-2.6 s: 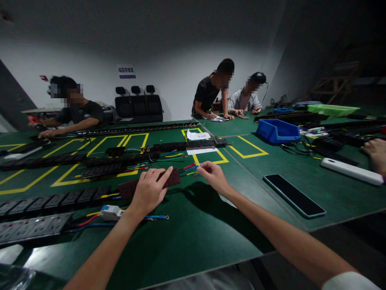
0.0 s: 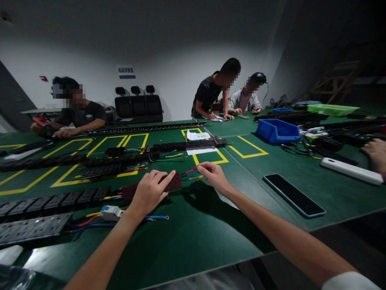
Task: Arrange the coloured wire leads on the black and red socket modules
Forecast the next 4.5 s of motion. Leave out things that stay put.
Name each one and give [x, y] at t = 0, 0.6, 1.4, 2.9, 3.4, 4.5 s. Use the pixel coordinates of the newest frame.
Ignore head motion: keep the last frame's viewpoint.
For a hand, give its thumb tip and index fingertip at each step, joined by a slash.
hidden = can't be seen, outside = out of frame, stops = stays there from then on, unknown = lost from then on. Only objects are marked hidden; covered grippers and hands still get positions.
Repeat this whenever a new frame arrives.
right hand: [197, 167]/[196, 169] [197, 169]/[198, 171] [200, 165]/[200, 171] [199, 168]/[203, 174] stops

